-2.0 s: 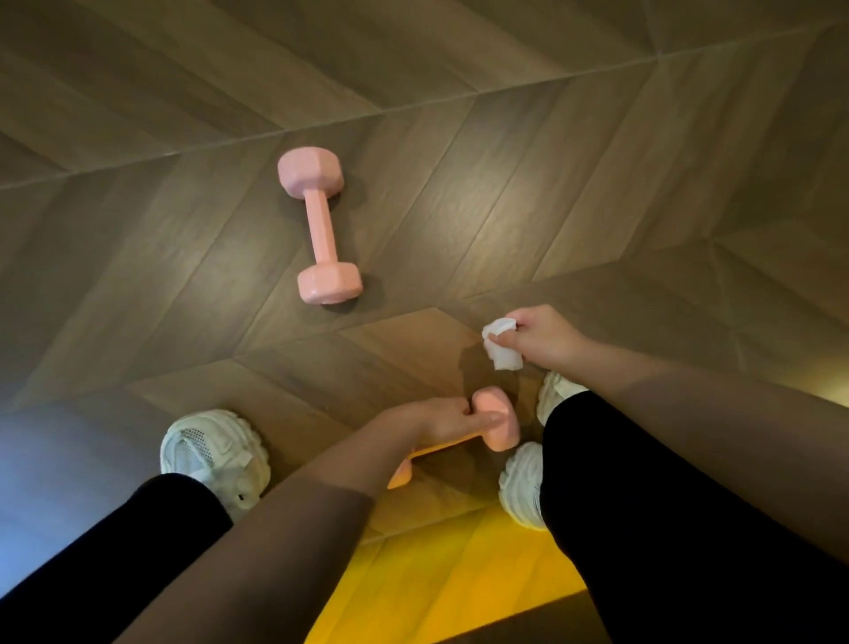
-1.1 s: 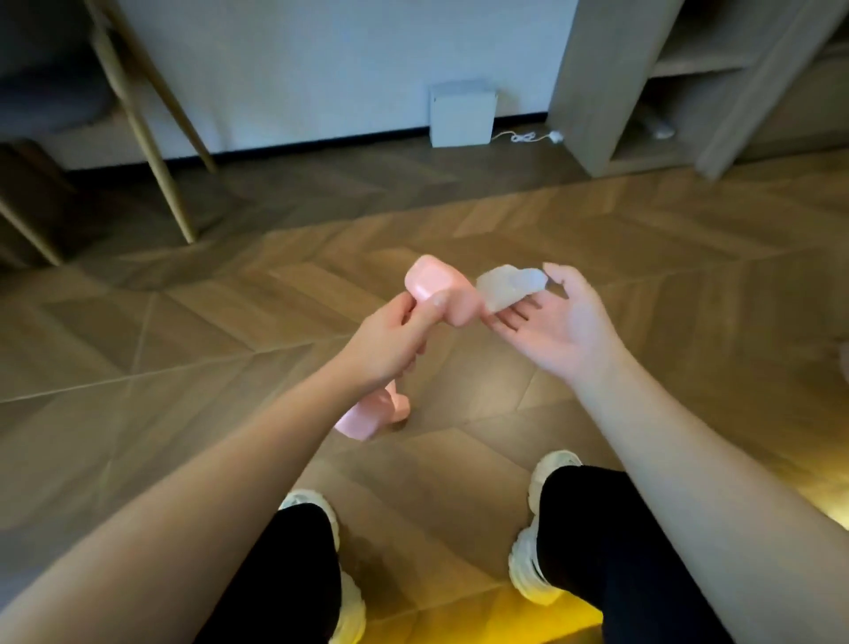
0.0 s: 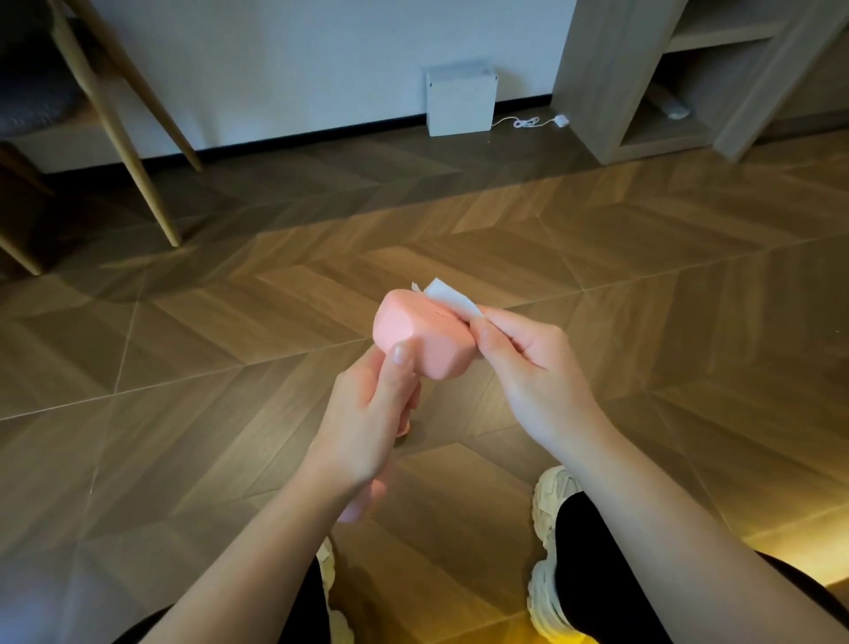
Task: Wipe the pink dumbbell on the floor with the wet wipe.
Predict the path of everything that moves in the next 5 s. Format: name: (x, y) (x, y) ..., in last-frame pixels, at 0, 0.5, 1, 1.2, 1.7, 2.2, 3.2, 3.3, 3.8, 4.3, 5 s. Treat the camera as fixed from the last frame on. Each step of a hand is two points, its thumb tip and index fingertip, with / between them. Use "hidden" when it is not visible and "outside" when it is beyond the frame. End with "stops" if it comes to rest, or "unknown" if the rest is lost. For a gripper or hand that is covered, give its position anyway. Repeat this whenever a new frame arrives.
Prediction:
white wet wipe: (450, 299) (445, 306) (441, 317) (436, 314) (430, 322) (438, 321) (452, 310) (452, 306) (444, 303) (438, 310) (438, 303)
left hand: (405, 336)/(417, 391) (427, 360)/(420, 405) (434, 363)/(418, 414) (426, 360)/(418, 413) (416, 347)/(423, 425) (405, 332)/(414, 398) (393, 321)/(391, 393) (395, 327)/(395, 395) (410, 342)/(410, 400) (424, 341)/(406, 399) (425, 353)/(409, 407)
right hand: (477, 322)/(443, 323) (473, 327)/(439, 307) (472, 332)/(439, 319) (469, 333)/(435, 318) (464, 338)/(426, 319) (467, 337)/(436, 307) (477, 326)/(446, 363) (477, 321)/(442, 338) (476, 329)/(440, 336) (468, 328)/(432, 325) (469, 323)/(432, 328)

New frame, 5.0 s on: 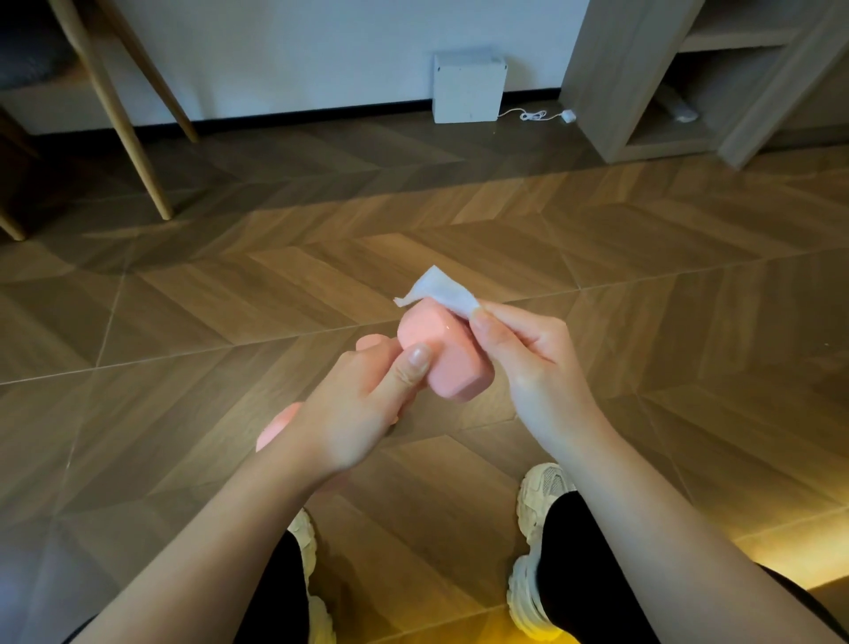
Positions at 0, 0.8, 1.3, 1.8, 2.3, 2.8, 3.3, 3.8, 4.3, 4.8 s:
pink dumbbell: (375, 396) (350, 395) (344, 399) (363, 341) (327, 343) (278, 353) (298, 339) (284, 341) (303, 336) (311, 352)
white wet wipe: (440, 291) (449, 328) (456, 432) (472, 395) (450, 399) (374, 331) (388, 325) (367, 339) (403, 367) (409, 376)
left hand: (426, 342)/(404, 397) (429, 387)/(400, 382) (381, 418)/(384, 380) (398, 349)/(377, 397) (301, 274)/(309, 303) (257, 284)/(241, 318) (286, 265)/(279, 303) (274, 281)/(258, 313) (303, 273)/(286, 307) (293, 282)/(286, 318)
right hand: (472, 313)/(433, 317) (446, 332)/(431, 376) (411, 390)/(416, 407) (439, 344)/(438, 359) (421, 358)/(397, 358) (359, 385)/(362, 322) (344, 439)/(376, 326) (348, 418)/(365, 327) (393, 353)/(359, 369) (387, 368)/(369, 359)

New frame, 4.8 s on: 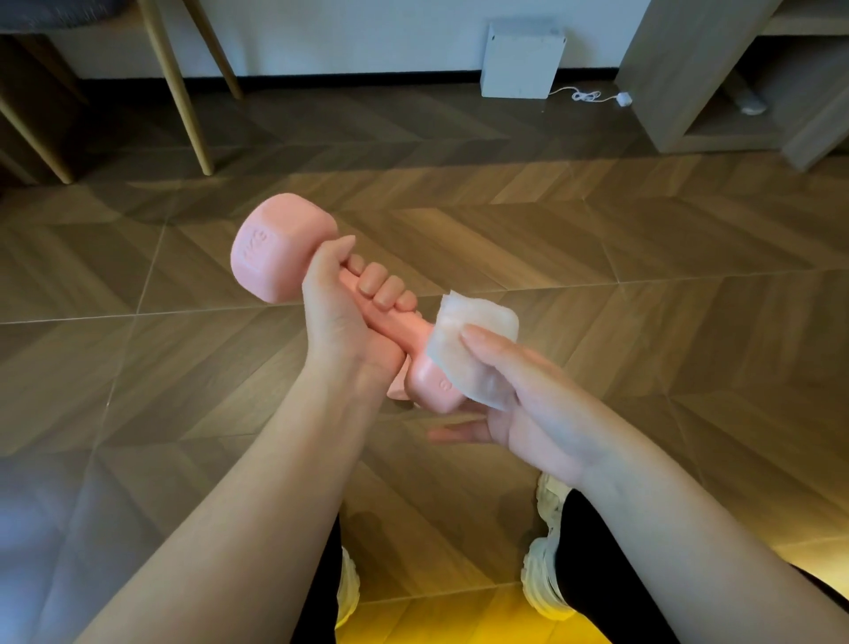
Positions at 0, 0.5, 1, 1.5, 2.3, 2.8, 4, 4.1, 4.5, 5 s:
pink dumbbell: (374, 312) (375, 313) (381, 309) (384, 313) (389, 313) (394, 317) (389, 320) (386, 314) (398, 315) (389, 311)
white wet wipe: (471, 347) (454, 362) (478, 340) (465, 349) (484, 337) (471, 353) (477, 348) (473, 347) (490, 342) (498, 345)
left hand: (360, 240)/(352, 276) (361, 245)/(350, 277) (372, 241)/(364, 271) (373, 252)/(361, 277) (380, 247)/(367, 276) (383, 248)/(374, 275) (378, 263)/(369, 286) (375, 260)/(366, 282) (384, 260)/(372, 282) (378, 255)/(369, 277)
right hand: (456, 335)/(427, 327) (441, 359)/(440, 304) (465, 316)/(439, 305) (453, 337)/(448, 304) (471, 306)/(452, 308) (459, 341)/(450, 309) (462, 332)/(448, 306) (455, 331)/(435, 322) (471, 314)/(449, 318) (476, 330)/(449, 318)

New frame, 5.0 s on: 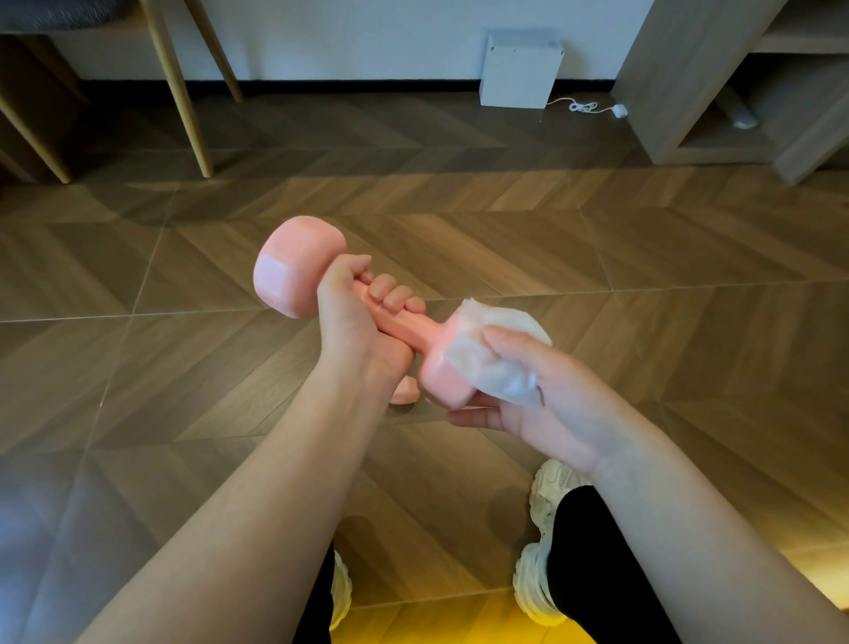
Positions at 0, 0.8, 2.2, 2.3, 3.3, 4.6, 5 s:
pink dumbbell: (386, 316) (386, 313) (388, 315) (382, 314) (401, 325) (384, 312) (383, 313)
white wet wipe: (492, 351) (474, 351) (479, 348) (489, 353) (473, 364) (474, 365) (483, 358)
right hand: (470, 336)/(445, 323) (463, 321)/(449, 312) (469, 318)/(455, 307) (472, 334)/(451, 305) (456, 349)/(457, 313) (452, 353)/(438, 325) (467, 332)/(437, 329)

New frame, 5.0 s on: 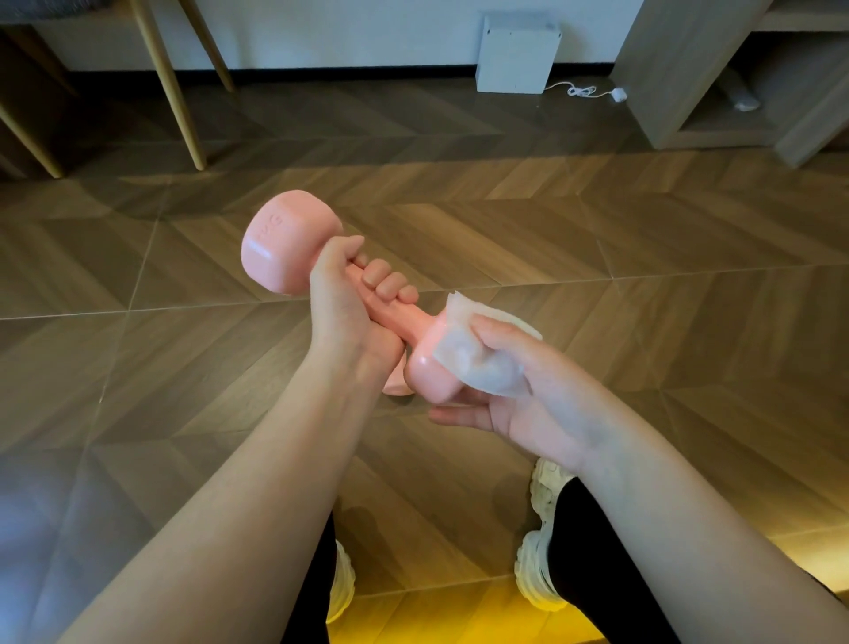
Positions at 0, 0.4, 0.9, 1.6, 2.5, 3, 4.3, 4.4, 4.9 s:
pink dumbbell: (378, 303) (380, 304) (387, 302) (368, 301) (394, 298) (388, 311) (397, 310) (399, 316) (402, 305)
white wet wipe: (480, 347) (481, 340) (473, 333) (461, 329) (453, 350) (429, 349) (443, 361) (437, 360) (444, 356)
left hand: (369, 242)/(360, 267) (373, 243)/(362, 269) (386, 242)/(372, 268) (371, 240)/(354, 263) (417, 238)/(406, 261) (411, 249)/(392, 269) (422, 241)/(405, 269) (429, 251)/(409, 276) (437, 261)/(423, 278)
right hand: (463, 321)/(434, 318) (470, 310)/(447, 299) (481, 307)/(507, 278) (436, 398)/(440, 310) (422, 408)/(450, 353) (401, 431)/(429, 378) (420, 421)/(448, 378) (417, 436)/(435, 391) (425, 413)/(454, 375)

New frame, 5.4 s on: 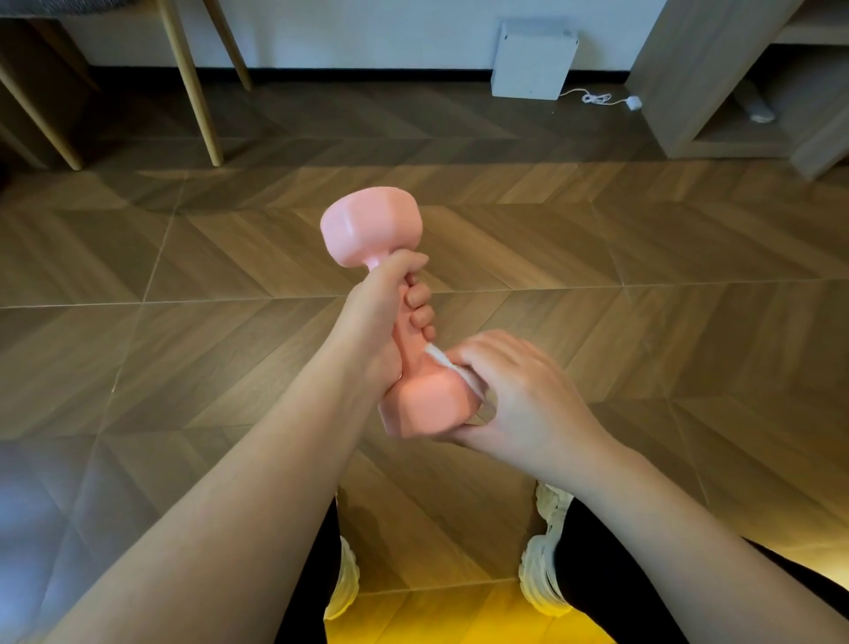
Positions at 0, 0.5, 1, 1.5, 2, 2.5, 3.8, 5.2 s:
pink dumbbell: (405, 316) (415, 315) (399, 311) (405, 314) (404, 319) (408, 313) (410, 322) (428, 300)
white wet wipe: (455, 368) (451, 358) (452, 369) (461, 365) (442, 361) (449, 349) (457, 359) (462, 334)
left hand: (428, 261)/(408, 282) (450, 264)/(430, 285) (428, 261)/(409, 281) (430, 258)/(421, 278) (429, 264)/(417, 282) (433, 264)/(424, 279) (432, 258)/(422, 281) (410, 251)/(438, 267)
right hand: (426, 432)/(445, 371) (437, 421)/(457, 385) (427, 421)/(449, 370) (441, 419)/(457, 368) (427, 433)/(432, 377) (423, 431)/(447, 373) (439, 412)/(463, 365) (435, 413)/(473, 363)

